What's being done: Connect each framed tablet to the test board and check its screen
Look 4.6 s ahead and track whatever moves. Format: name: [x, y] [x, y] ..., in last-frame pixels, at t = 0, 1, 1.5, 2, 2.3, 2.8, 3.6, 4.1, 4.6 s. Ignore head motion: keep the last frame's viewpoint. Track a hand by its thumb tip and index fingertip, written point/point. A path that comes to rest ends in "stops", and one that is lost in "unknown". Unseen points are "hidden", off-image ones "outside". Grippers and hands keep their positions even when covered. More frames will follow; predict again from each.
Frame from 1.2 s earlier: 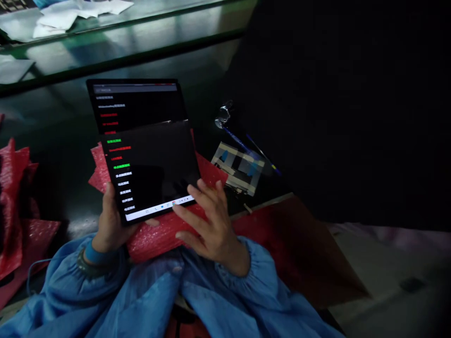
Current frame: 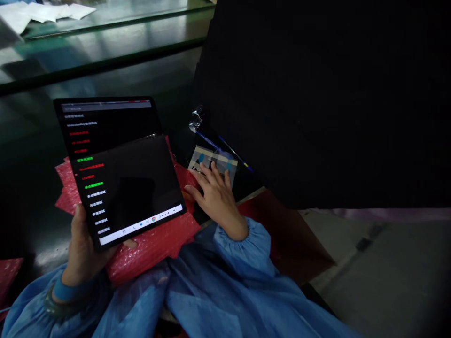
black framed tablet screen: [121, 171] [124, 198] [123, 193] stops
clear protective film: hidden [248, 90] [131, 105] [98, 162] [115, 174] [128, 196] [127, 194] [126, 195] [129, 187]
left hand: [85, 201]/[113, 197] [83, 226]/[111, 225] [104, 310]/[52, 199] [102, 230]/[51, 174] [85, 223]/[81, 187] [100, 261]/[109, 273] [113, 263]/[125, 273] [122, 258]/[118, 273] [124, 255]/[127, 263]
right hand: [184, 186]/[188, 170] [284, 156]/[273, 135] [160, 225]/[136, 189] [156, 190]/[152, 175] [150, 201]/[159, 197] [156, 207]/[164, 204] [156, 206]/[163, 203] [159, 202]/[163, 201] [166, 193]/[171, 194]

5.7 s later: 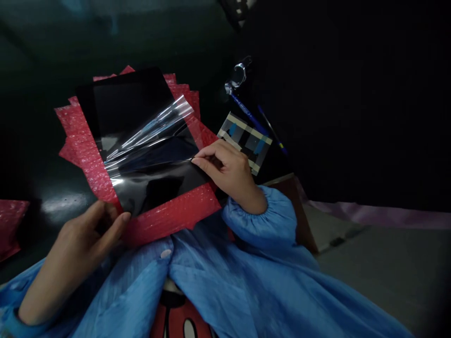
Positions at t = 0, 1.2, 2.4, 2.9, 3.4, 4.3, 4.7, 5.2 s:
black framed tablet screen: [141, 141] [141, 141] [150, 139] [148, 126] [146, 121] [153, 135] [157, 138] [142, 123]
clear protective film: [148, 143] [144, 138] [153, 138] [149, 126] [146, 121] [153, 135] [151, 137] [126, 111]
right hand: [192, 158]/[194, 163] [156, 81]/[162, 111] [173, 133]/[185, 136] [197, 131]/[202, 134] unknown

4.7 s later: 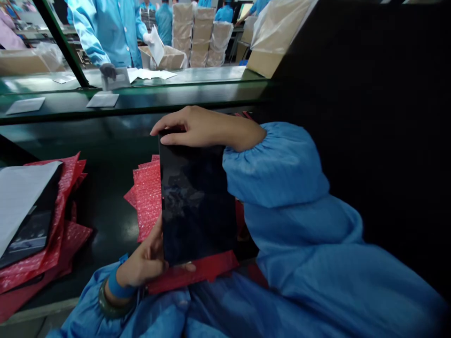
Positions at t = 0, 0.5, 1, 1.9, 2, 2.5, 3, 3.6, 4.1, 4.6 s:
black framed tablet screen: [197, 195] [190, 186] [190, 186] [196, 195] [197, 195] [191, 196] [178, 188] [177, 189] [202, 182] [240, 200]
clear protective film: [197, 195] [195, 185] [195, 181] [195, 195] [196, 195] [191, 196] [178, 188] [176, 189] [200, 182] hidden
left hand: [173, 270]/[171, 208] [171, 261]/[162, 200] [173, 261]/[158, 201] [172, 271]/[169, 209] [173, 271]/[170, 209] [172, 264]/[164, 203] [167, 246]/[150, 195] [164, 237]/[153, 190] [191, 248]/[183, 196] [174, 237]/[182, 229]
right hand: [163, 141]/[150, 138] [184, 139]/[179, 140] [180, 133]/[182, 131] [162, 138]/[162, 130] [163, 138]/[163, 131] [192, 147]/[194, 134] [169, 200]/[165, 191] [223, 236]/[220, 236] [245, 215]/[234, 209] [249, 264]/[238, 242]

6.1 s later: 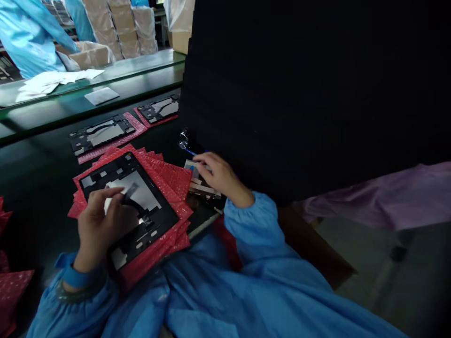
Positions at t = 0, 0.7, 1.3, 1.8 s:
blue pen: [197, 157] [228, 179] [189, 220] [207, 172]
left hand: [122, 192]/[124, 189] [139, 219]/[146, 204] stops
right hand: [196, 165]/[189, 162] [199, 173]/[197, 167] [155, 209]/[161, 225] [186, 165]/[185, 164]

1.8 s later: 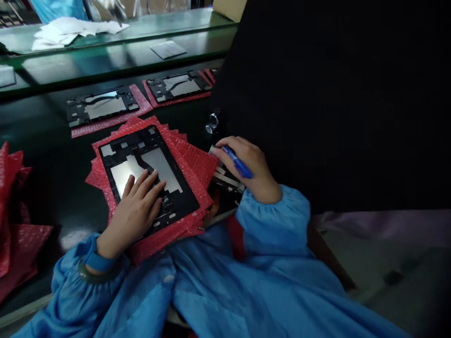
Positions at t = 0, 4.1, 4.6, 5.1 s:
blue pen: [237, 161] [217, 155] stops

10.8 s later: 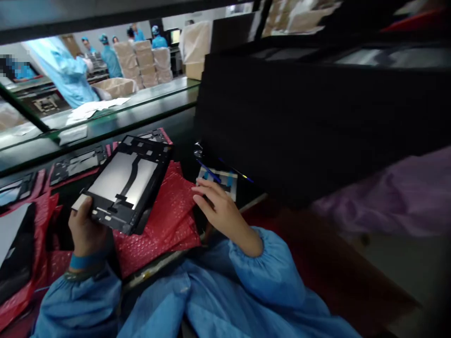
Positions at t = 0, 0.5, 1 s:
red bubble wrap sheet: [161, 216] [163, 198] [215, 168]
right hand: [194, 196]/[188, 189] [173, 184]/[175, 176] [242, 151]/[246, 139]

